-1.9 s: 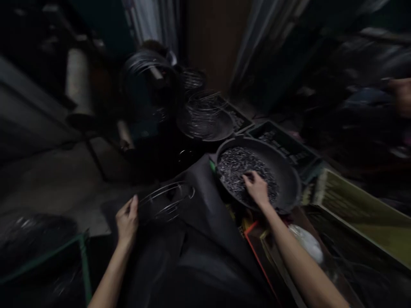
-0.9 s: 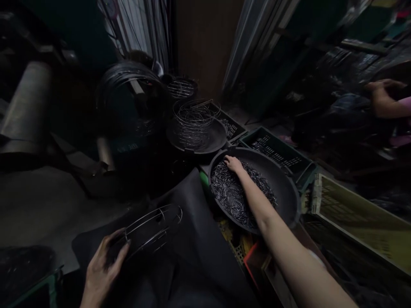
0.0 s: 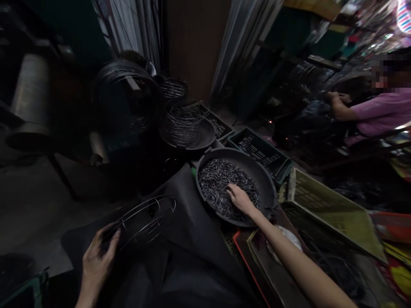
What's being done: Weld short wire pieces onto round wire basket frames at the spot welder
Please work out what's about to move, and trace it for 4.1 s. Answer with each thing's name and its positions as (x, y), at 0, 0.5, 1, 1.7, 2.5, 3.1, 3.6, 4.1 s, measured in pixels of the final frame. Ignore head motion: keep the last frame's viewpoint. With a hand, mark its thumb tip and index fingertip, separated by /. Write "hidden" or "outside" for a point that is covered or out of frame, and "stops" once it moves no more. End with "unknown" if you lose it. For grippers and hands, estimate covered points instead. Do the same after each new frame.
round wire basket frame: (144, 221) (149, 217) (148, 226) (143, 218) (118, 201) (110, 191) (106, 185) (105, 183)
short wire piece: hidden hidden (196, 194) (139, 219) (111, 192) (101, 183) (95, 178) (96, 176)
left hand: (120, 231)/(117, 224) (122, 229)/(119, 223) (138, 241)/(127, 216) (134, 230)/(129, 208) (108, 212)/(94, 194) (102, 200)/(85, 184) (97, 194)/(81, 178) (97, 192)/(83, 176)
right hand: (228, 190)/(225, 189) (240, 202)/(237, 200) (197, 201)/(195, 196) (145, 220)/(137, 213) (125, 200)/(103, 205) (117, 190)/(94, 196) (112, 186)/(91, 190) (112, 185)/(94, 188)

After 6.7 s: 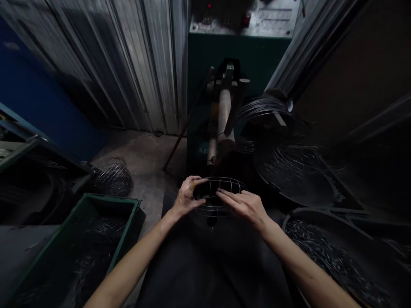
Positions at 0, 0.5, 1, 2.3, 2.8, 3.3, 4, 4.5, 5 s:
round wire basket frame: (219, 196) (218, 185) (217, 185) (215, 179) (213, 176) (211, 177) (221, 194) (220, 195) (219, 184)
short wire piece: (218, 187) (217, 178) (217, 179) (215, 172) (215, 169) hidden hidden hidden hidden
short wire piece: hidden hidden hidden hidden hidden hidden (281, 227) (218, 184) (216, 176)
left hand: (204, 197)/(207, 180) (204, 184)/(204, 173) (205, 184)/(205, 173) (205, 179)/(203, 167) (204, 175)/(204, 165) (195, 180)/(190, 164) (206, 192)/(209, 177) (205, 193)/(207, 176) (205, 185)/(204, 170)
right hand: (228, 199)/(215, 194) (228, 189)/(215, 186) (225, 189)/(215, 185) (218, 180)/(214, 179) (215, 177)/(211, 177) unknown

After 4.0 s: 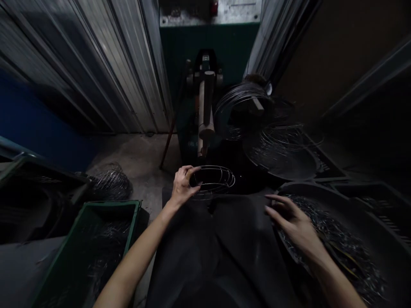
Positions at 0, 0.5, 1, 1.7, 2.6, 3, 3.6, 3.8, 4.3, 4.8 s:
round wire basket frame: (212, 181) (211, 183) (210, 173) (206, 166) (206, 165) (206, 164) (212, 180) (218, 184) (215, 187) (211, 177)
short wire piece: (266, 201) (208, 172) (205, 165) (202, 161) (203, 161) hidden hidden hidden hidden hidden
short wire piece: hidden hidden hidden hidden hidden hidden hidden (297, 213) (213, 178) (208, 169)
left hand: (199, 182)/(199, 168) (198, 183)/(197, 167) (198, 176)/(194, 162) (195, 170)/(192, 158) (195, 169)/(192, 157) (190, 171)/(183, 155) (195, 183)/(195, 167) (201, 185)/(203, 170) (200, 187)/(204, 170) (197, 180)/(198, 165)
right hand: (268, 208)/(265, 197) (214, 181)/(205, 177) (213, 175)/(203, 173) (209, 170)/(200, 168) (207, 168)/(199, 167) (297, 211)/(299, 207) unknown

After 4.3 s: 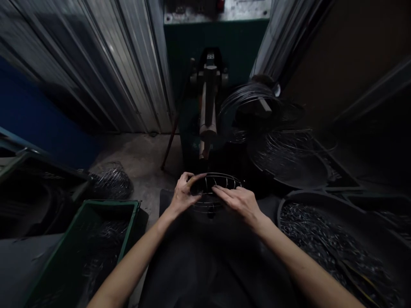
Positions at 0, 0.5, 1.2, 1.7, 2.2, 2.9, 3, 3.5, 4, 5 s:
round wire basket frame: (216, 192) (211, 182) (209, 175) (207, 172) (207, 169) (203, 172) (198, 173) (210, 184) (209, 186) (209, 174)
short wire piece: (214, 183) (209, 173) (205, 167) (204, 164) (204, 161) hidden hidden hidden hidden hidden
short wire piece: hidden hidden hidden hidden hidden hidden hidden (248, 209) (208, 175) (207, 167)
left hand: (200, 191)/(205, 174) (197, 184)/(198, 168) (195, 178)/(196, 163) (194, 174)/(196, 159) (191, 174)/(190, 157) (185, 177)/(180, 164) (185, 179)/(182, 166) (198, 186)/(198, 171) (197, 187)/(199, 170) (199, 180)/(196, 165)
right hand: (224, 193)/(212, 189) (217, 184)/(203, 179) (212, 179)/(198, 173) (211, 174)/(202, 170) (212, 174)/(199, 170) (297, 249)/(300, 255) (313, 251)/(314, 255) (246, 215)/(245, 207) (211, 186)/(204, 178) (214, 179)/(200, 175)

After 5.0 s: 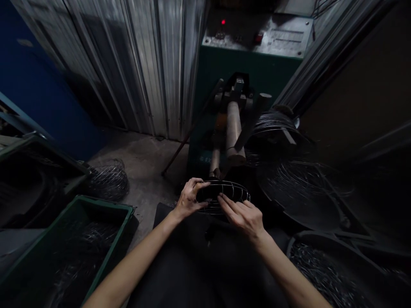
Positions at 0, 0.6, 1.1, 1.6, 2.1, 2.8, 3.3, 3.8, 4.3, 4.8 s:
round wire basket frame: (222, 198) (220, 190) (219, 189) (220, 206) (229, 212) (222, 208) (221, 200) (219, 190) (218, 189) (214, 193)
short wire piece: hidden hidden hidden hidden (278, 253) (222, 199) (221, 191) (219, 182) hidden hidden
left hand: (208, 201)/(209, 184) (205, 193)/(208, 178) (201, 194)/(197, 174) (200, 207)/(201, 189) (210, 212)/(218, 195) (206, 210)/(214, 192) (205, 203)/(210, 185) (204, 194)/(210, 176) (202, 197)/(198, 173) (199, 200)/(191, 180)
right hand: (228, 204)/(213, 197) (225, 197)/(213, 191) (309, 254)/(310, 250) outside (285, 259)/(276, 251) (225, 210)/(218, 205) (225, 203)/(214, 198) (224, 195)/(214, 190) (298, 249)/(295, 234) outside

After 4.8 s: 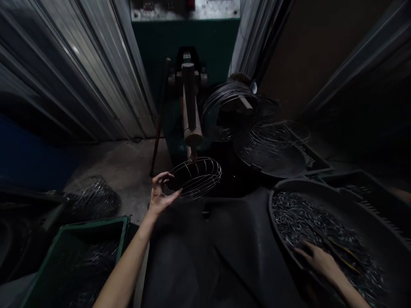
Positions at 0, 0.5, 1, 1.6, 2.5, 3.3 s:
round wire basket frame: (193, 178) (198, 174) (210, 192) (202, 186) (196, 174) (200, 183)
short wire piece: hidden hidden (239, 205) (200, 177) (194, 168) hidden
left hand: (181, 189)/(167, 172) (186, 181)/(182, 166) (198, 194)/(199, 178) (192, 191)/(191, 174) (187, 180)/(185, 165) (183, 190)/(183, 173)
right hand: (291, 241)/(296, 245) (311, 224)/(311, 220) (244, 212)/(242, 205) (209, 189)/(196, 186) (201, 176)/(189, 175) (290, 245)/(298, 249)

